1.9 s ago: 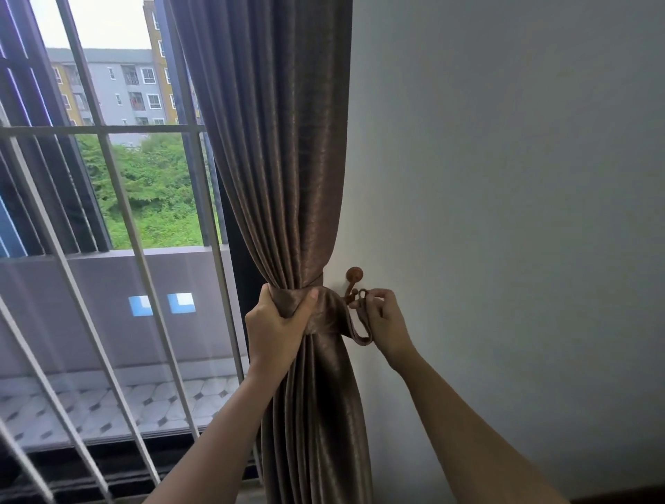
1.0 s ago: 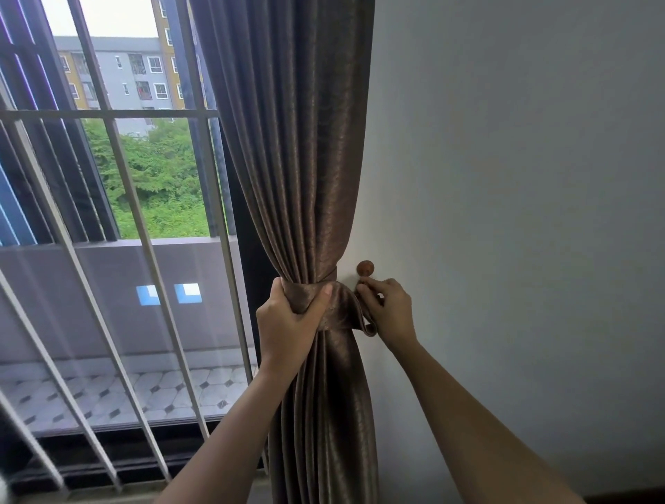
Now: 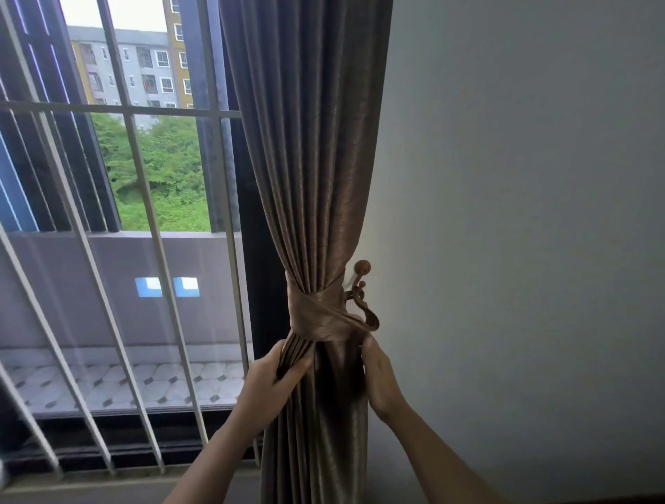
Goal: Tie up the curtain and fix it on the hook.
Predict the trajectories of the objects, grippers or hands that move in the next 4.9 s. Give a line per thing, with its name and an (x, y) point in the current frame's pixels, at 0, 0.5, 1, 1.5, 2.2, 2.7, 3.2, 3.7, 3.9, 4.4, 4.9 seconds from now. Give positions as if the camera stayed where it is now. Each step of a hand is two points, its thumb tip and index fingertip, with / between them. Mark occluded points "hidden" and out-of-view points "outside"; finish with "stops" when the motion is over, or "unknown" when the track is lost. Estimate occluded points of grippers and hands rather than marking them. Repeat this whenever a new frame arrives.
brown pleated curtain: (315, 208) (317, 202) (343, 210) (364, 222) (347, 218) (326, 215) (327, 224) (334, 227) (334, 230) (333, 224) (331, 222)
brown fabric tieback: (324, 316) (320, 313) (337, 317) (360, 319) (345, 315) (333, 308) stops
left hand: (309, 358)/(306, 356) (299, 308)/(301, 281) (309, 301)/(319, 289) (341, 318)/(341, 313) (329, 313)/(325, 308) (318, 359)/(302, 360) (300, 342)/(288, 363) (318, 348)/(305, 355) (310, 359)/(300, 372) (318, 350)/(306, 361) (301, 292)/(304, 281)
right hand: (364, 333)/(342, 335) (337, 293)/(323, 273) (358, 299)/(369, 299) (380, 327)/(379, 303) (365, 310)/(358, 290) (356, 339)/(356, 332) (358, 353)/(366, 366) (354, 342)/(368, 340) (359, 353)/(367, 356) (356, 334)/(366, 336) (354, 285)/(352, 271)

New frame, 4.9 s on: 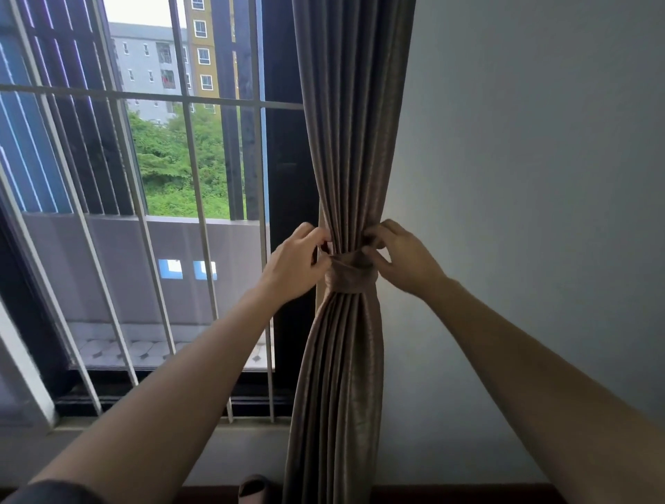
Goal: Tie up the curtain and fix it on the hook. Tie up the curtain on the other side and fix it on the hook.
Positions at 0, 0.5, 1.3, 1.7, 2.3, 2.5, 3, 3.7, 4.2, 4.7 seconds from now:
brown pleated curtain: (350, 197) (355, 198) (334, 198) hidden hidden hidden hidden hidden hidden hidden
left hand: (325, 251)/(327, 243) (337, 257)/(336, 254) (118, 256)/(105, 238) outside outside outside outside outside outside outside
right hand: (368, 247)/(366, 236) (373, 237)/(374, 238) (144, 253)/(155, 231) outside outside outside outside outside outside outside

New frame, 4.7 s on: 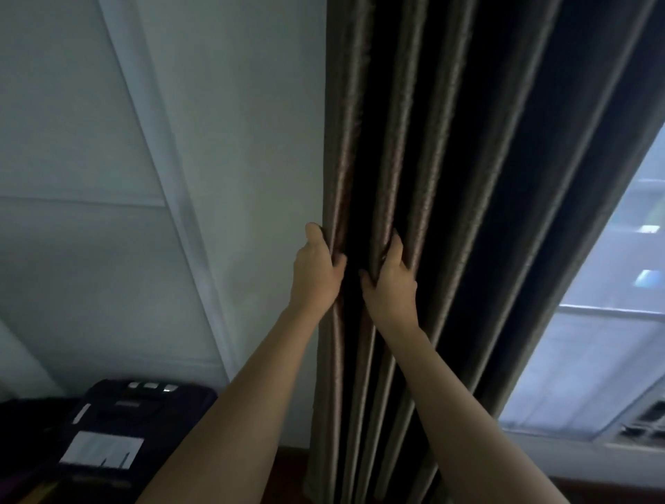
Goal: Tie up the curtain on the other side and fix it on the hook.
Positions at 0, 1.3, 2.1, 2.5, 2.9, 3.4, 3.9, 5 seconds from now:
brown pleated curtain: (452, 244) (454, 263) (445, 257) (446, 249) (449, 249) (454, 250) (451, 258) (461, 245)
left hand: (334, 252)/(318, 239) (362, 270)/(371, 257) (353, 282)/(338, 293) (348, 278)/(341, 289) (362, 289)/(356, 307) (396, 301)/(375, 315) (367, 300)/(365, 308) (392, 303)/(380, 319)
right hand: (368, 271)/(391, 233) (337, 347)/(356, 322) (339, 353)/(360, 315) (392, 287)/(400, 260) (365, 346)/(359, 326) (345, 345)/(353, 334) (402, 323)/(428, 297) (386, 356)/(382, 321)

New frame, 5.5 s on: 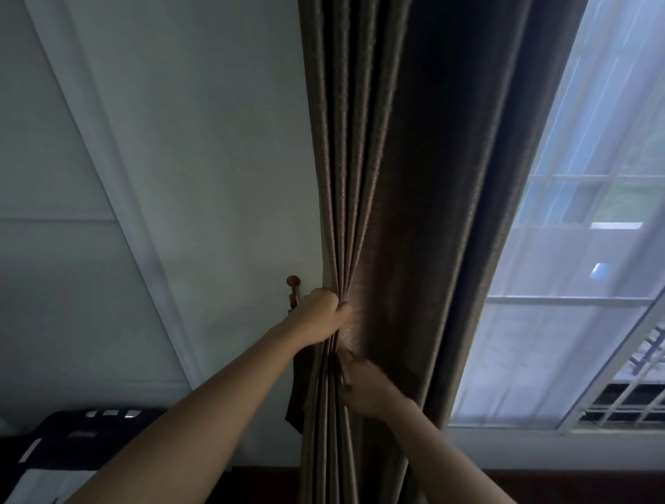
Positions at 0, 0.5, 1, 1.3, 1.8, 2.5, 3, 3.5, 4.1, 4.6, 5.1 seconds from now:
brown pleated curtain: (405, 249) (401, 250) (403, 246) (402, 253) (412, 254) (412, 261) (379, 242) (379, 248) (376, 240) (360, 235) (366, 240)
left hand: (349, 304)/(341, 315) (336, 299)/(331, 315) (339, 301)/(334, 314) (350, 299)/(348, 311) (369, 304)/(357, 316) (364, 296)/(360, 310) (371, 293)/(366, 310) (379, 298)/(369, 309) (362, 311)/(363, 320) (345, 315)/(358, 310) (349, 300)/(354, 287)
right hand: (339, 384)/(330, 339) (419, 230)/(468, 195) (389, 294)/(387, 272) (363, 357)/(354, 325) (352, 376)/(351, 333) (455, 265)/(503, 230) (373, 351)/(368, 310) (368, 370)/(361, 314) (388, 297)/(379, 294) (391, 267)/(365, 265) (395, 273)/(368, 272)

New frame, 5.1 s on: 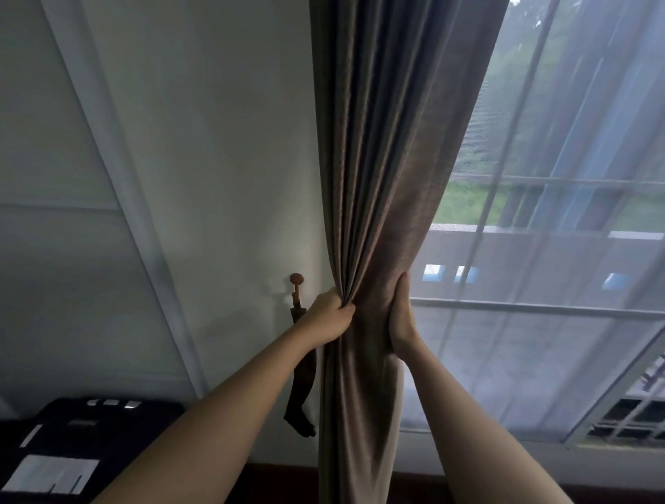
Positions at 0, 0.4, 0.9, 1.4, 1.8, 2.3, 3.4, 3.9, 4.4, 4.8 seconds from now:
brown pleated curtain: (372, 239) (370, 245) (363, 245) (380, 250) (385, 255) (383, 255) (248, 247) (274, 244) (347, 225) (352, 223)
brown fabric tieback: (303, 374) (303, 374) (303, 374) (303, 374) (303, 374) (303, 374) (296, 344) (346, 348) (421, 348) (413, 331)
left hand: (352, 301)/(358, 287) (352, 293)/(342, 289) (351, 293)/(342, 299) (383, 328)/(384, 325) (406, 319)/(384, 301) (398, 318)/(392, 304) (265, 285)/(266, 272) (292, 293)/(290, 287) (365, 283)/(357, 274) (363, 274)/(349, 252)
right hand: (401, 275)/(373, 273) (395, 305)/(371, 307) (373, 299)/(351, 301) (379, 336)/(357, 333) (368, 334)/(359, 323) (366, 336)/(352, 330) (297, 325)/(312, 317) (346, 334)/(355, 354) (378, 323)/(385, 327) (394, 319)/(389, 318)

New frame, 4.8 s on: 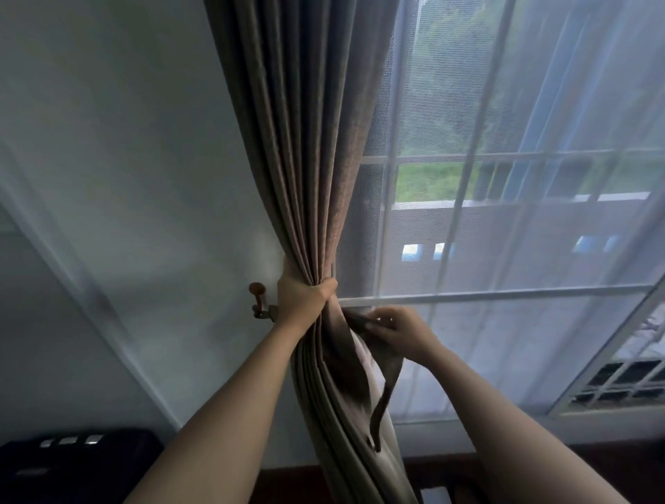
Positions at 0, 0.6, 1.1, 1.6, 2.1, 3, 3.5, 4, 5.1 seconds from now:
brown pleated curtain: (310, 223) (331, 225) (332, 231) (325, 238) (328, 233) (331, 243) (329, 247) (332, 257) (333, 258)
brown fabric tieback: (387, 353) (385, 395) (353, 430) (302, 402) (313, 363) (300, 339) (322, 344) (326, 355) (327, 360)
left hand: (328, 281)/(310, 256) (348, 274)/(327, 253) (347, 274)/(329, 280) (344, 280)/(329, 274) (346, 277)/(330, 272) (289, 331)/(290, 316) (305, 335)/(305, 335) (315, 339)/(327, 342) (304, 341)/(319, 339)
right hand: (368, 327)/(363, 325) (358, 336)/(345, 333) (331, 361)/(318, 336) (298, 363)/(313, 330) (309, 333)/(336, 319) (318, 327)/(333, 316) (309, 351)/(327, 335) (334, 341)/(324, 343) (335, 343)/(340, 345)

